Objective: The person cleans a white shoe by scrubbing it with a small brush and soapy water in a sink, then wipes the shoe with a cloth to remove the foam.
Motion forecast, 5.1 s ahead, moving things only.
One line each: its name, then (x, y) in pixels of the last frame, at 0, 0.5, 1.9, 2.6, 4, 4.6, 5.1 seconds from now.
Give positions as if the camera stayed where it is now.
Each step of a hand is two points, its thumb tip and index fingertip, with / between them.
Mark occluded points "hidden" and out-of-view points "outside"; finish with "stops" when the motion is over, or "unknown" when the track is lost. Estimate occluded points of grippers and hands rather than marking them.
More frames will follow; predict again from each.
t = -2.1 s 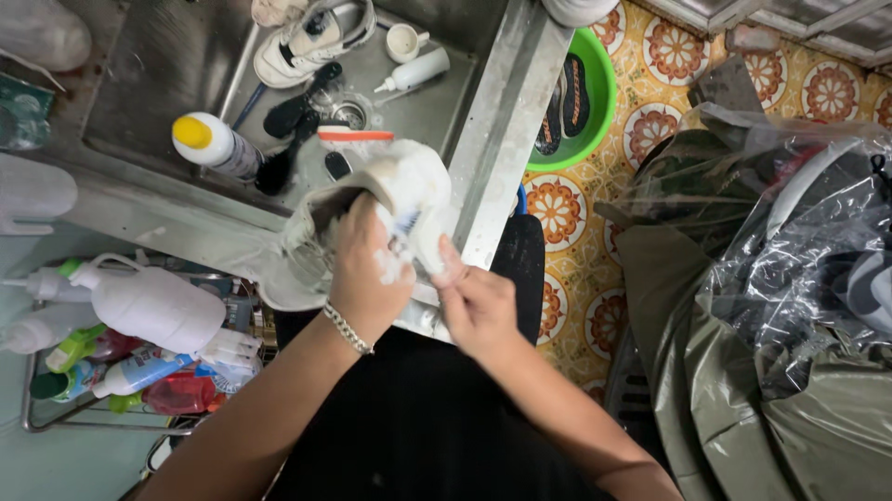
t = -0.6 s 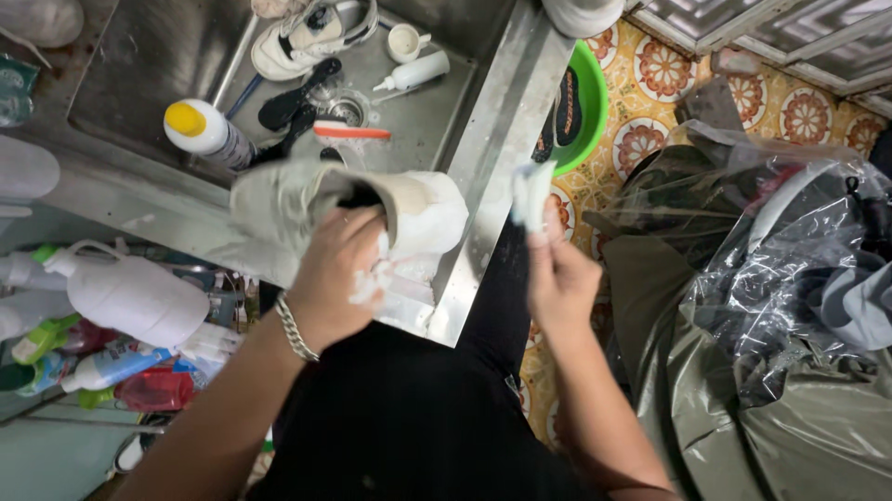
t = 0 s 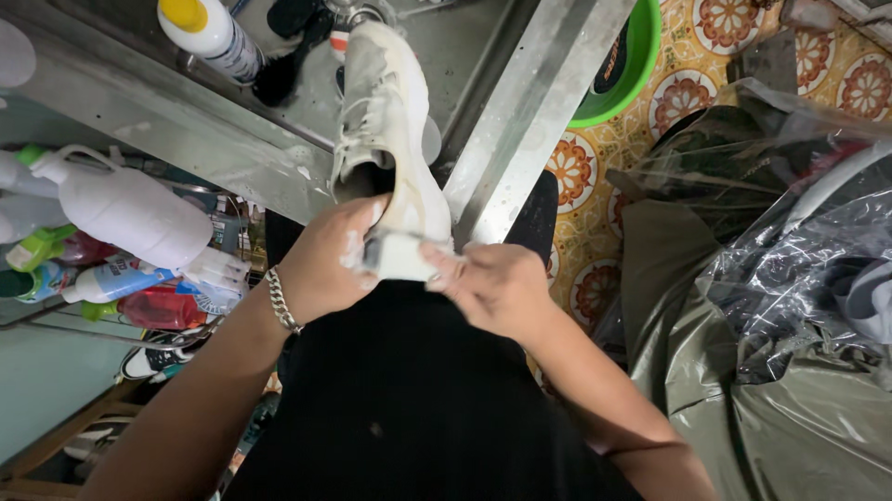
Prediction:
white sneaker: (386, 146) (385, 149) (356, 142) (336, 151) (343, 179) (349, 175) (369, 179)
small white scrub brush: (401, 257) (423, 199) (491, 208) (466, 217) (477, 170) (472, 180) (483, 152)
left hand: (397, 260)/(411, 205) (409, 267)/(406, 221) (456, 249)/(450, 196) (444, 231)/(440, 187) (423, 216)/(439, 127) (430, 195)/(428, 114) (445, 191)/(437, 108)
right hand: (460, 267)/(435, 237) (449, 230)/(439, 193) (489, 253)/(492, 216) (477, 255)/(477, 234) (474, 224)/(491, 184) (471, 225)/(483, 183) (479, 213)/(498, 172)

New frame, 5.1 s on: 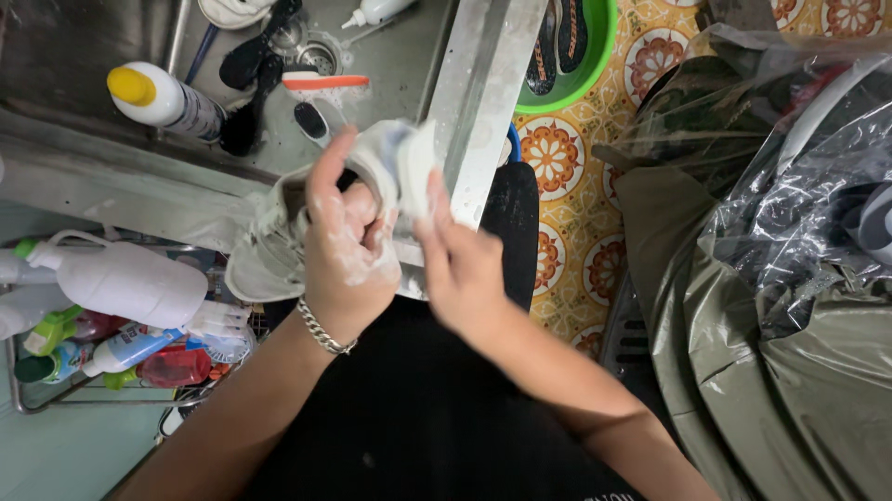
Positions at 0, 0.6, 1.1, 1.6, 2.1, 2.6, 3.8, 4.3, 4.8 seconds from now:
white sneaker: (295, 223) (281, 221) (274, 210) (285, 167) (277, 192) (289, 194) (308, 216) (321, 216) (313, 207)
small white scrub brush: (414, 167) (416, 160) (409, 227) (418, 175) (439, 168) (383, 287) (367, 321) (358, 253) (341, 268)
left hand: (380, 214)/(340, 142) (376, 231)/(368, 174) (371, 229)/(364, 153) (389, 239)/(393, 176) (352, 294)/(334, 241) (378, 299)/(349, 236) (362, 340)/(346, 264) (357, 342)/(343, 289) (346, 320)/(345, 275)
right hand: (425, 226)/(434, 182) (429, 231)/(437, 178) (426, 258)/(430, 206) (431, 236)/(431, 195) (459, 214)/(458, 172) (441, 279)/(394, 263) (407, 294)/(377, 289) (392, 263)/(365, 246) (388, 282)/(355, 274)

